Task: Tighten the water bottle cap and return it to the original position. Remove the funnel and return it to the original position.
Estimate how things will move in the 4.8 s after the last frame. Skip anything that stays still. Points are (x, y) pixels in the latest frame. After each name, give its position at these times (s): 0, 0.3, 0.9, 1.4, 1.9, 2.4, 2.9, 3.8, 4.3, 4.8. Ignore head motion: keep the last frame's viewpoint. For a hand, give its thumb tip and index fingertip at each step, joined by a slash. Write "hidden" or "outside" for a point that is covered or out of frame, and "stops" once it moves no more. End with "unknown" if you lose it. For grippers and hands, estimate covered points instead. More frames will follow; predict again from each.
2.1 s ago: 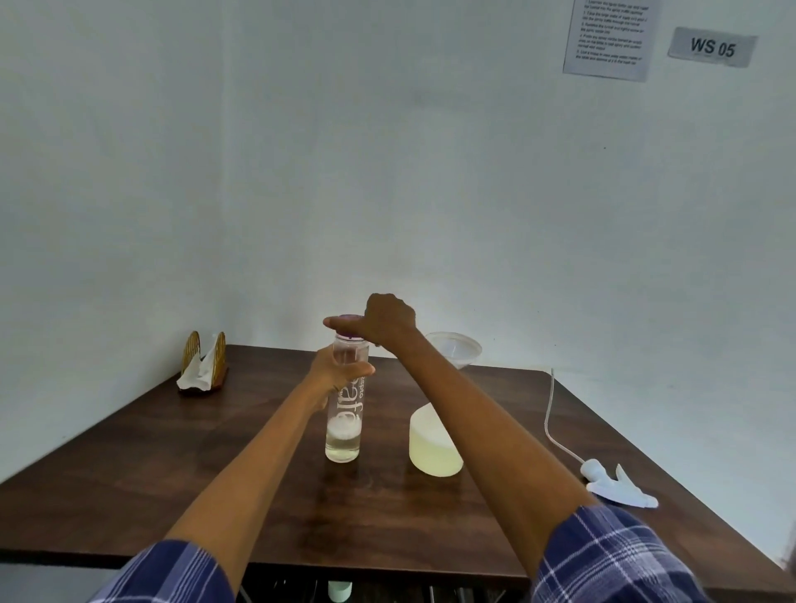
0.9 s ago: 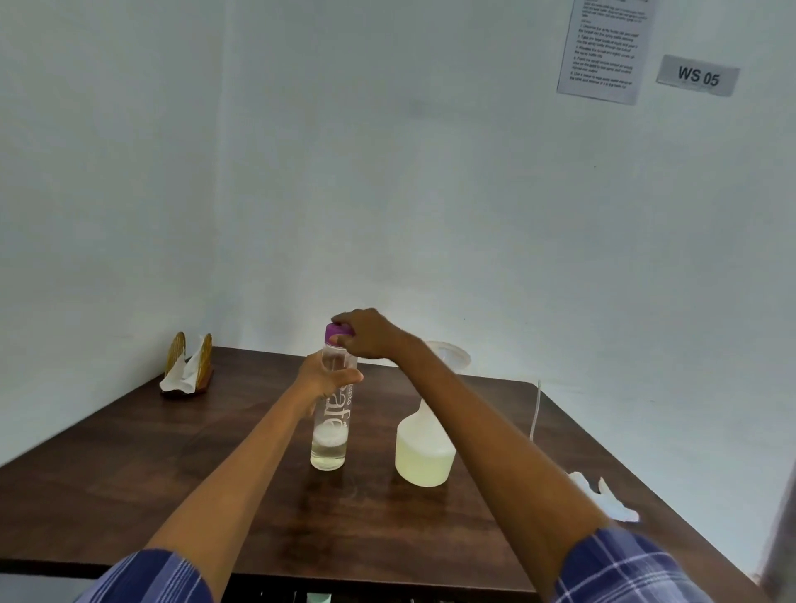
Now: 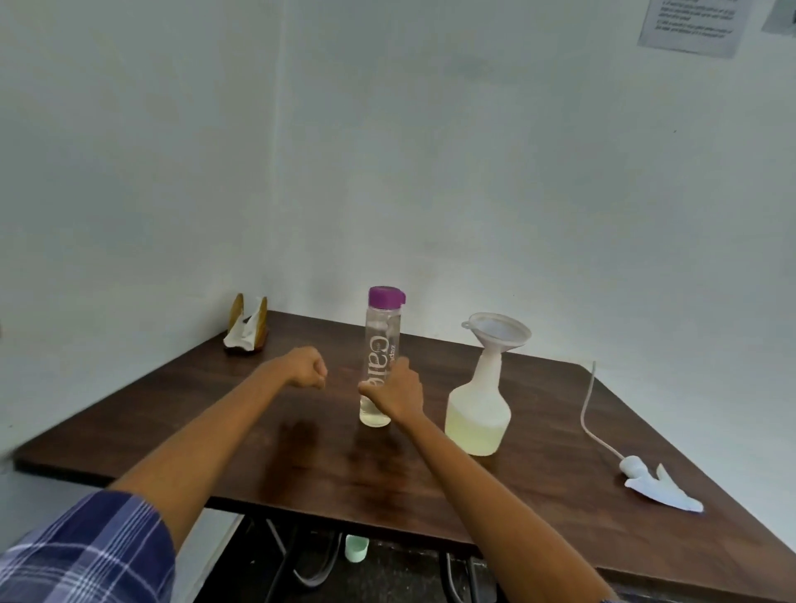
clear water bottle: (379, 361) (364, 338) (358, 300) stops
purple bottle cap: (386, 297) (371, 285) (364, 262) stops
left hand: (324, 384)/(325, 383) (288, 373)/(277, 379) (317, 340)/(308, 339) (323, 337)/(308, 332) (320, 347)/(299, 341) (369, 384)/(363, 391) (518, 405)/(471, 375) (500, 399)/(472, 384) stops
right hand: (359, 384)/(390, 369) (344, 359)/(370, 351) (340, 315)/(361, 311) (337, 311)/(367, 310) (329, 300)/(336, 316) (422, 293)/(438, 287) (478, 328)/(478, 305) (520, 330)/(521, 333) stops

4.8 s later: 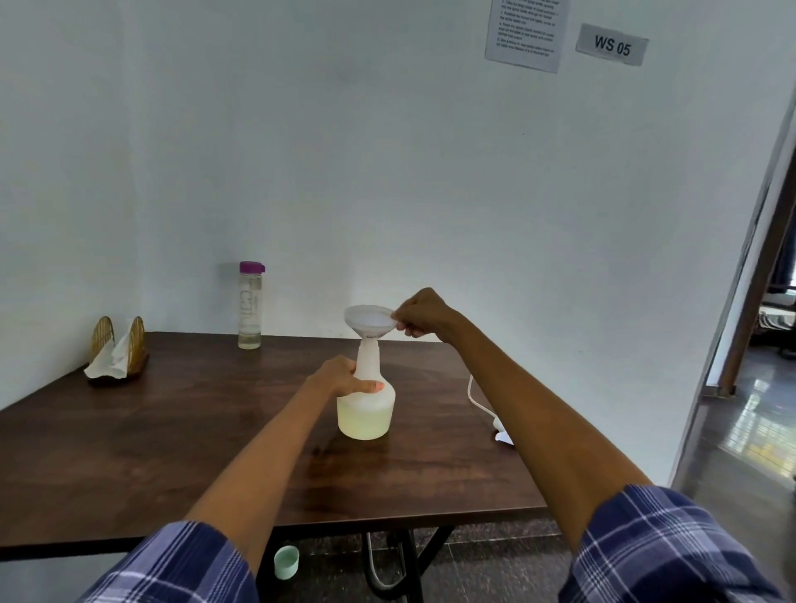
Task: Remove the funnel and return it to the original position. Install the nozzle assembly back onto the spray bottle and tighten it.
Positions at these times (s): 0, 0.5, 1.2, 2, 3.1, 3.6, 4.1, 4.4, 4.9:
white plastic funnel: (371, 321) (374, 321) (374, 297) (346, 283) (297, 336) stops
white spray nozzle with tube: (502, 431) (502, 431) (502, 431) (502, 431) (502, 431) (502, 431) (502, 431) (502, 431) (517, 422)
left hand: (383, 382)/(362, 370) (383, 382)/(363, 372) (383, 383)/(363, 374) (375, 384)/(356, 371) (203, 358)/(192, 361) (204, 366)/(184, 370) (285, 393)/(275, 382) (398, 381)/(373, 380) (378, 375)/(359, 371)
right hand: (395, 315)/(395, 319) (397, 316)/(399, 319) (399, 290)/(402, 294) (372, 265)/(374, 272) (294, 350)/(286, 354) (269, 367)/(273, 362) (290, 298)/(281, 295) (448, 343)/(441, 337) (493, 415)/(517, 419)

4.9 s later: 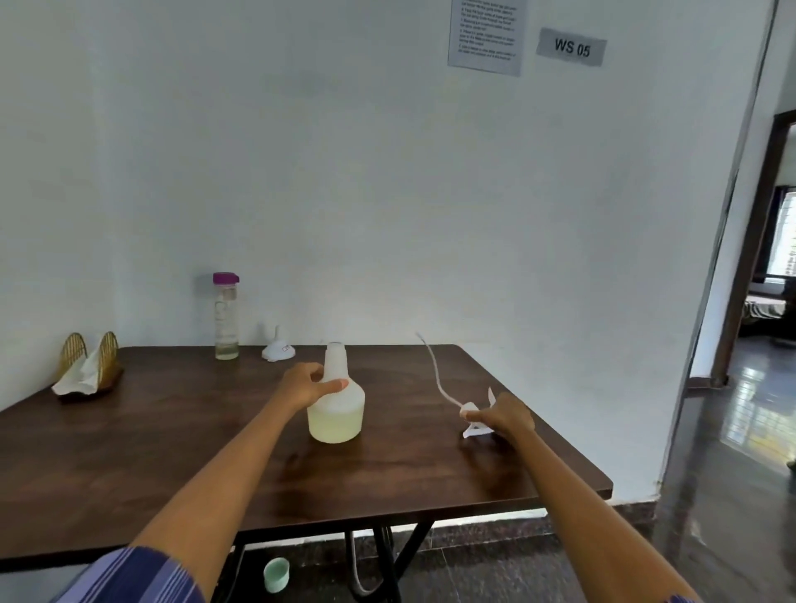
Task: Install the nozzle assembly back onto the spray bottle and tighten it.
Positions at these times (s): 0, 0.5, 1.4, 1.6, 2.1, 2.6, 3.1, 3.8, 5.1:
white spray nozzle with tube: (479, 419) (469, 333) (379, 304) (355, 309) (331, 314) (319, 319) (325, 322) (330, 320) (339, 321)
left hand: (346, 379)/(329, 376) (346, 376)/(331, 371) (346, 375)/(332, 369) (348, 377)/(331, 370) (348, 377)/(332, 373) (347, 376)/(331, 372) (349, 375)/(329, 372) (349, 371)/(328, 373) (347, 364)/(343, 351)
right hand: (463, 413)/(487, 417) (471, 336)/(478, 342) (411, 310)/(386, 310) (373, 302)/(349, 295) (339, 327)/(335, 313) (330, 331)/(327, 317) (335, 320)/(332, 316) (329, 347)/(336, 344) (327, 337)/(333, 337)

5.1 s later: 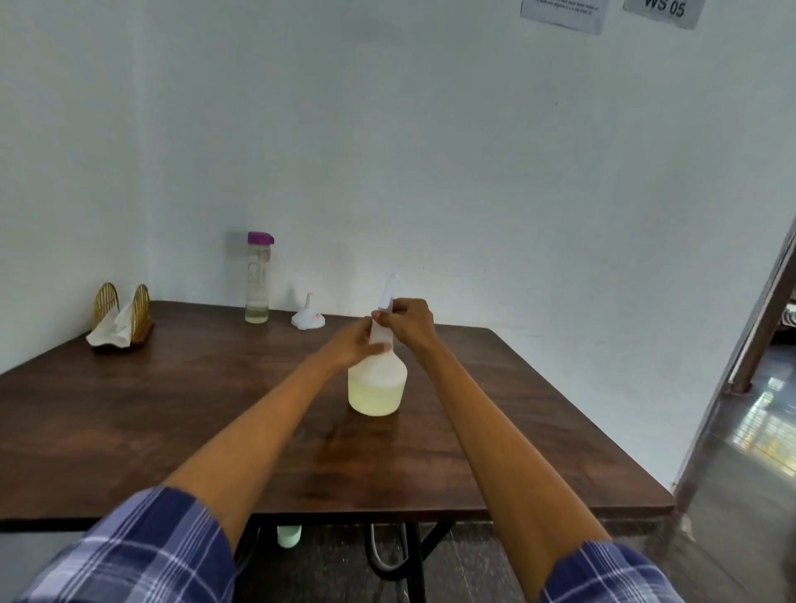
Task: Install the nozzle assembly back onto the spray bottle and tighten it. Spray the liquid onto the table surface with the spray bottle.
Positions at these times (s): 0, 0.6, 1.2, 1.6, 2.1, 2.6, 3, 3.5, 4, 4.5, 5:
white spray nozzle with tube: (389, 296) (387, 297) (395, 301) (330, 317) (277, 351) (277, 351) (368, 344) (436, 377) (461, 381) (452, 379) (464, 400)
translucent spray bottle: (377, 378) (379, 378) (384, 382) (391, 408) (380, 409) (381, 418) (459, 407) (536, 454) (566, 469) (547, 473) (535, 525)
left hand: (392, 342)/(386, 327) (392, 337)/(386, 326) (382, 364)/(379, 336) (153, 367)/(163, 357) (11, 390)/(31, 379) (25, 386)/(46, 373) (77, 381)/(97, 370) (166, 368)/(180, 361) (169, 373)/(185, 364) (177, 369)/(193, 362) (180, 383)/(196, 374)
right hand: (375, 312)/(380, 312) (377, 316)/(380, 316) (371, 320)/(398, 302) (308, 315)/(306, 348) (269, 376)/(266, 378) (258, 367)/(273, 382) (378, 374)/(349, 367) (441, 402)/(423, 403) (444, 399)/(446, 414) (452, 403)/(433, 390) (434, 400)/(442, 424)

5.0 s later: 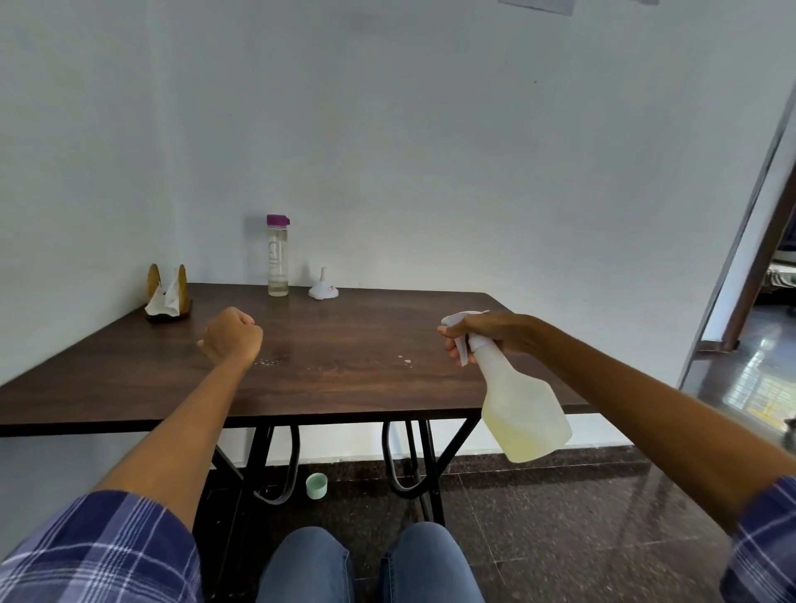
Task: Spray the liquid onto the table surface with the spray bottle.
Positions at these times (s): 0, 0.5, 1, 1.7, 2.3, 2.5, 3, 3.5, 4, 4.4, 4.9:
white spray nozzle with tube: (464, 324) (454, 327) (459, 307) (458, 326) (456, 314) (451, 320) (456, 321) (430, 321) (359, 323) (398, 314) (454, 322)
translucent spray bottle: (521, 408) (507, 418) (485, 403) (518, 418) (497, 405) (509, 408) (521, 408) (486, 411) (432, 404) (449, 405) (523, 402)
left hand: (240, 329)/(250, 323) (240, 326)/(250, 321) (247, 327)/(257, 323) (240, 326)/(250, 321) (237, 330)/(245, 326) (235, 329)/(244, 324) (233, 330)/(241, 327) (227, 334)/(236, 330) (203, 334)/(215, 330) (204, 332)/(218, 327) (235, 328)/(247, 324)
right hand: (441, 328)/(448, 344) (441, 339)/(445, 345) (450, 332)/(432, 322) (437, 326)/(436, 337) (435, 299)/(431, 319) (428, 305)/(425, 320) (433, 312)/(431, 327) (402, 312)/(406, 332) (332, 313)/(334, 334) (372, 303)/(374, 324) (429, 317)/(431, 331)

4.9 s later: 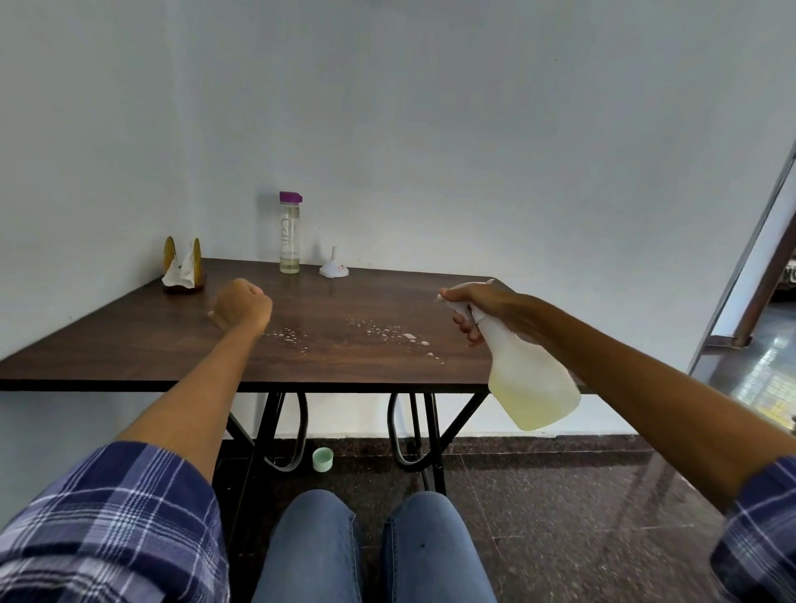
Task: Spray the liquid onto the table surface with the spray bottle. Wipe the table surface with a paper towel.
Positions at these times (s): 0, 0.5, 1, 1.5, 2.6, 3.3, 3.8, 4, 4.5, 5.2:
white spray nozzle with tube: (464, 298) (397, 284) (424, 275) (469, 266) (412, 223) (401, 219) stops
translucent spray bottle: (529, 378) (467, 364) (483, 357) (518, 350) (401, 281) (391, 268) (391, 260) stops
left hand: (250, 299)/(261, 296) (240, 299)/(252, 298) (234, 300)/(244, 297) (251, 297)/(267, 300) (404, 268)/(395, 256) (392, 256)/(386, 247) (341, 255)/(339, 250) (288, 272)/(292, 271) (140, 321)/(115, 304) (157, 281)/(154, 277)
right hand: (440, 294)/(440, 308) (379, 293)/(370, 299) (405, 275)/(407, 302) (451, 269)/(456, 281) (403, 261)/(434, 239) (394, 251)/(423, 234) (382, 248)/(403, 246) (346, 251)/(355, 263) (189, 240)/(203, 260) (195, 233)/(193, 241)

